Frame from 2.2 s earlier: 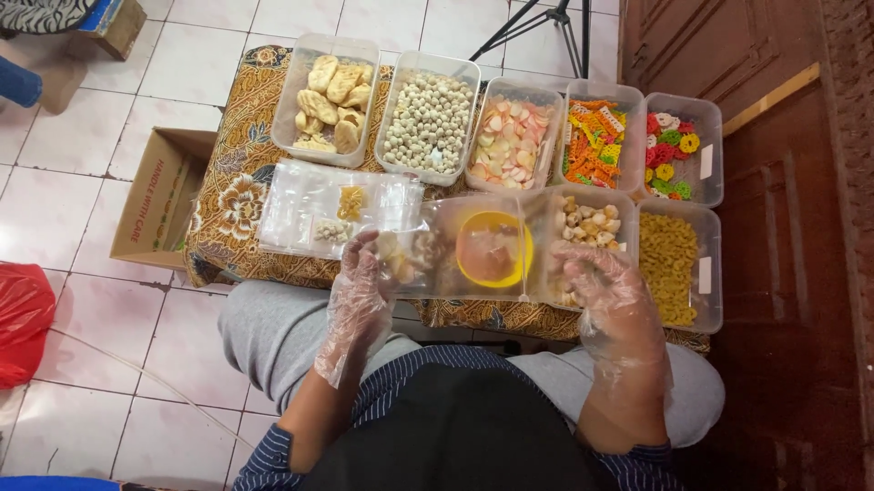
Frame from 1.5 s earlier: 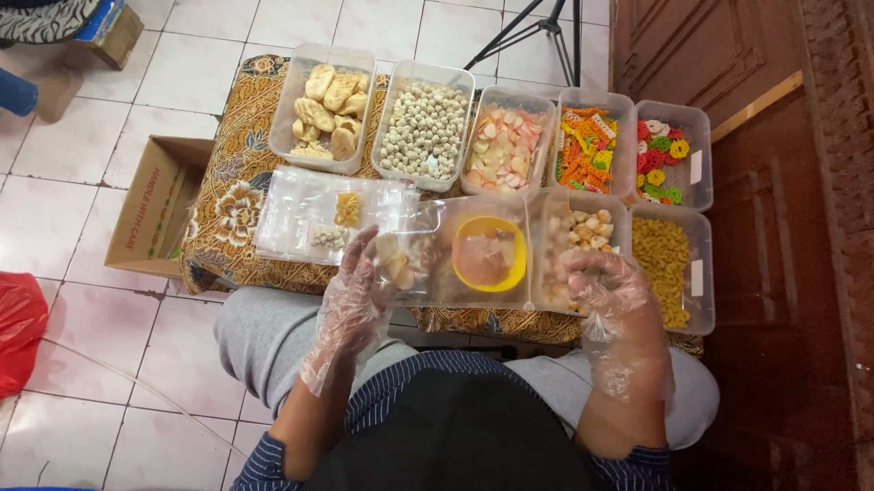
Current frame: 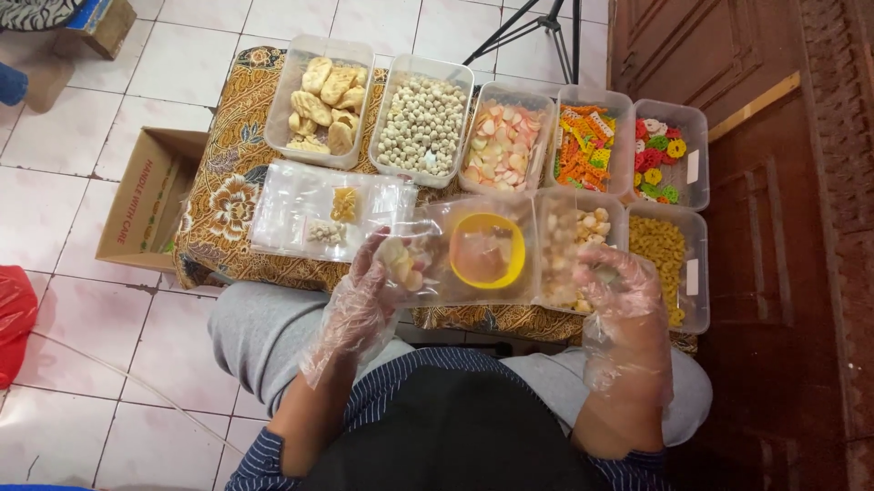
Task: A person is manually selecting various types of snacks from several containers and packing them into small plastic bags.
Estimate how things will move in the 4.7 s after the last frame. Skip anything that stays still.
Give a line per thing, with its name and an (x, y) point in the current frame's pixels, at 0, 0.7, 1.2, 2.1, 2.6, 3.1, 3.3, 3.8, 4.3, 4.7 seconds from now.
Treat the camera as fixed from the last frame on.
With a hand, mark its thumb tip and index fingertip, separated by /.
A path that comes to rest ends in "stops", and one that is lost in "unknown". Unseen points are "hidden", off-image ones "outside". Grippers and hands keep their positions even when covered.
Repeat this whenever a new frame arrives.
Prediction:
clear plastic snack bag: (478, 254) (480, 252) (484, 257) (473, 257) (470, 258) (467, 275) stops
right hand: (583, 283)/(591, 253) (579, 272)/(583, 249) (598, 284)/(597, 264) (580, 264)/(569, 255) (570, 270)/(562, 266) (567, 281)/(560, 281) (562, 283)/(558, 280) (571, 290)/(560, 278) (563, 296)/(559, 279) (555, 293)/(557, 279)

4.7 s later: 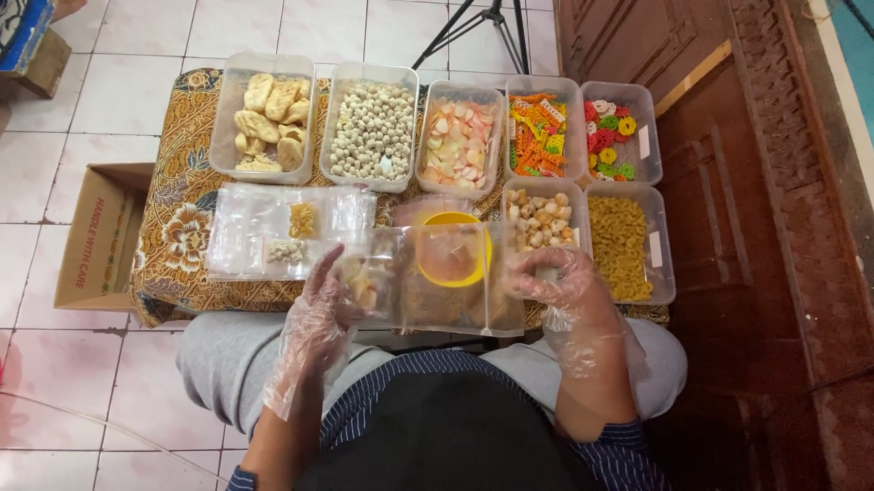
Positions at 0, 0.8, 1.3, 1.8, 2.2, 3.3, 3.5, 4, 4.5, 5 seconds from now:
clear plastic snack bag: (429, 280) (432, 292) (432, 295) (434, 294) (433, 295) (381, 269) (359, 263) (364, 253) (372, 248) (381, 254)
left hand: (336, 277)/(338, 249) (348, 276)/(354, 241) (362, 301)/(359, 257) (335, 277)/(343, 251) (356, 295)/(349, 261) (300, 278)/(298, 265) (276, 270)/(270, 262) (286, 264)/(277, 256) (324, 283)/(309, 252) (291, 274)/(295, 255)
right hand: (518, 286)/(519, 273) (512, 322)/(514, 296) (508, 328)/(517, 307) (508, 328)/(519, 307) (507, 329)/(517, 307) (489, 194)/(478, 168) (449, 165)/(447, 155) (474, 147)/(473, 152) (480, 158)/(472, 164) (467, 235)/(455, 232)

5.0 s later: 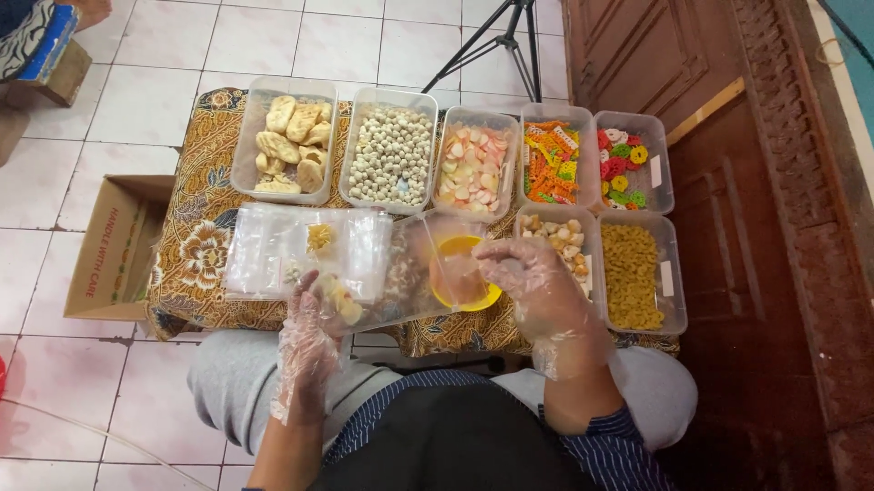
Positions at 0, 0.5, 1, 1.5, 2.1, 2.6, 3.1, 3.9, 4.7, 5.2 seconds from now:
clear plastic snack bag: (399, 276) (399, 283) (406, 286) (410, 312) (411, 290) (392, 271) (390, 270) (398, 266) (388, 270) (401, 267)
round pink-edged cracker: hidden hidden hidden (436, 332) (405, 311) (367, 303) (366, 301) (371, 299) (362, 300) (375, 301)
left hand: (307, 292)/(311, 273) (313, 294)/(318, 281) (322, 297)/(326, 282) (322, 305)/(326, 287) (331, 300)/(333, 277) (320, 293)/(325, 278) (320, 294)/(317, 274) (340, 296)/(326, 273) (309, 294)/(312, 277) (334, 303)/(328, 276)
right hand: (488, 262)/(475, 258) (488, 260)/(471, 250) (477, 263)/(462, 258) (453, 326)/(432, 316) (452, 297)/(435, 292) (472, 196)/(476, 194) (490, 228)/(493, 216) (468, 240)/(473, 232) (469, 186)/(470, 185) (478, 244)/(487, 235)

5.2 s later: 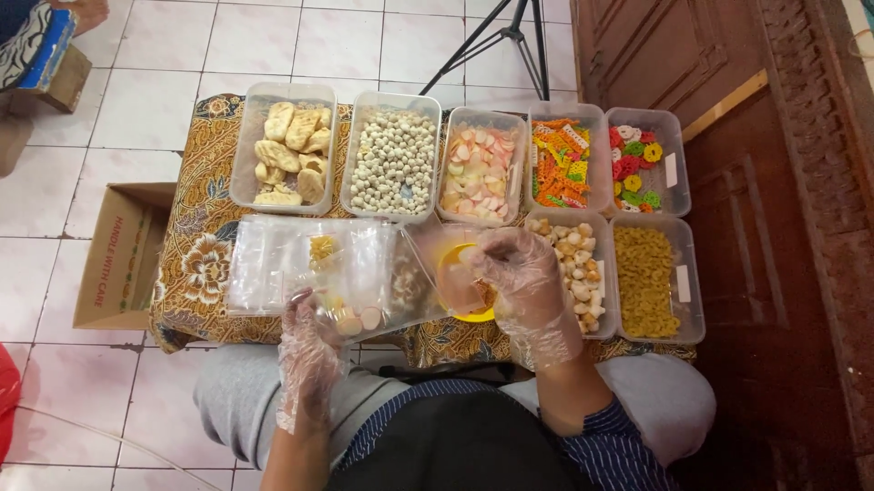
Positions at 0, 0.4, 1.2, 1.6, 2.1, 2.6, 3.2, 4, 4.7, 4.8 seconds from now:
clear plastic snack bag: (396, 282) (397, 283) (398, 297) (397, 294) (405, 290) (398, 292) (416, 295) (381, 312) (407, 332) (406, 329)
round pale cracker: (468, 255) (469, 261) (438, 302) hidden hidden hidden hidden hidden hidden hidden
left hand: (328, 321)/(321, 294) (322, 318)/(323, 300) (349, 324)/(326, 298) (322, 316)/(319, 297) (348, 305)/(343, 305) (348, 308)/(349, 304) (364, 311)/(361, 306) (341, 317)/(316, 310) (438, 340)/(393, 294) (422, 323)/(440, 303)
right hand: (474, 262)/(483, 253) (473, 265)/(484, 256) (444, 283)/(441, 266) (451, 290)/(458, 249) (459, 275)/(446, 243) (465, 284)/(438, 258) (458, 288)/(431, 272) (437, 317)/(423, 242) (489, 182)/(504, 155) (482, 192)/(509, 158)

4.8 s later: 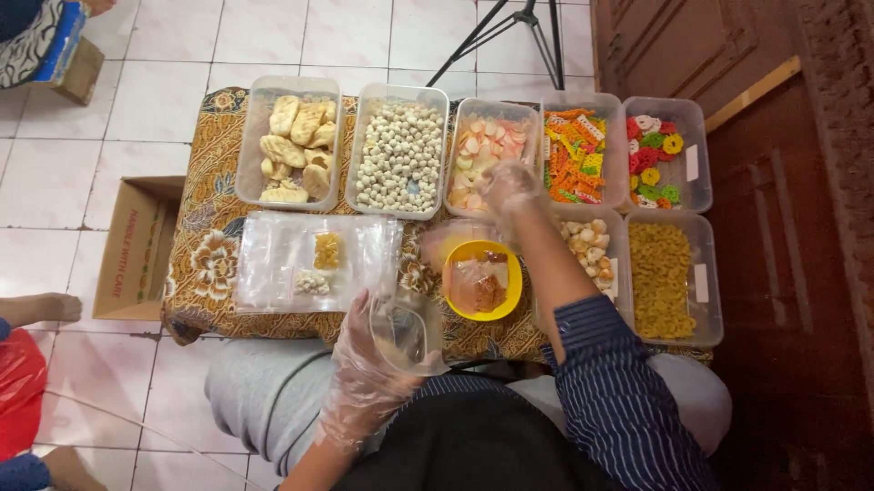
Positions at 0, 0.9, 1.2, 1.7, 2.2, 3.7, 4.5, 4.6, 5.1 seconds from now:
left hand: (420, 328)/(436, 308) (420, 327)/(432, 300) (440, 353)/(373, 298) (438, 338)/(393, 296) (431, 343)/(383, 304) (434, 357)/(358, 298) (403, 332)/(399, 308) (414, 334)/(396, 305) (422, 351)/(363, 306)
right hand: (483, 187)/(511, 152) (506, 176)/(510, 160) (459, 191)/(455, 185) (481, 179)/(483, 174) (486, 173)/(512, 152) (500, 221)/(477, 207) (493, 213)/(472, 211) (457, 235)/(441, 219) (449, 245)/(453, 238)

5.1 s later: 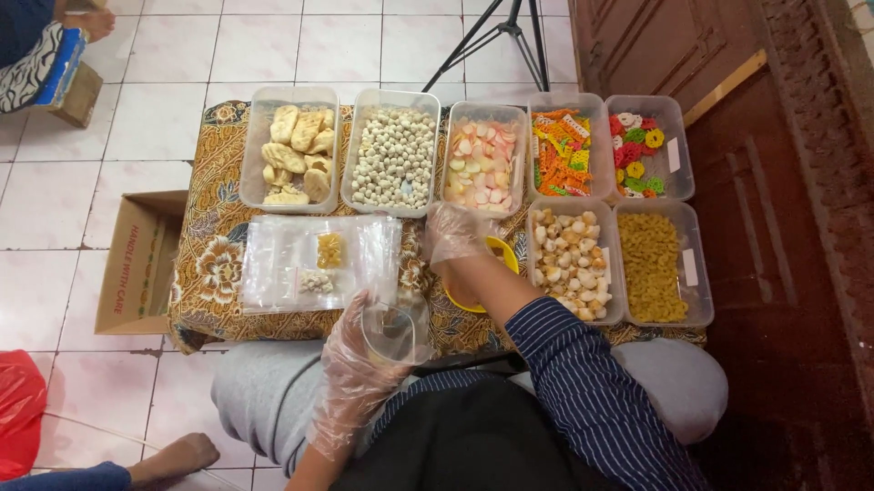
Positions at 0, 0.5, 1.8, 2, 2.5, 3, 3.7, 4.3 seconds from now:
clear plastic snack bag: (393, 333) (398, 337) (466, 342) (500, 338) (497, 347) (506, 354) (508, 361) (467, 369)
left hand: (424, 341)/(366, 296) (431, 343)/(372, 298) (469, 394)/(424, 299) (419, 337)/(407, 303) (431, 332)/(429, 328) (423, 332)/(420, 328) (440, 331)/(442, 323) (501, 429)/(505, 329)
right hand: (448, 245)/(452, 239) (453, 255)/(461, 245) (485, 400)/(463, 343) (538, 400)/(529, 357) (539, 415)/(516, 359) (547, 415)/(527, 356) (559, 411)/(533, 343) (493, 410)/(485, 371)

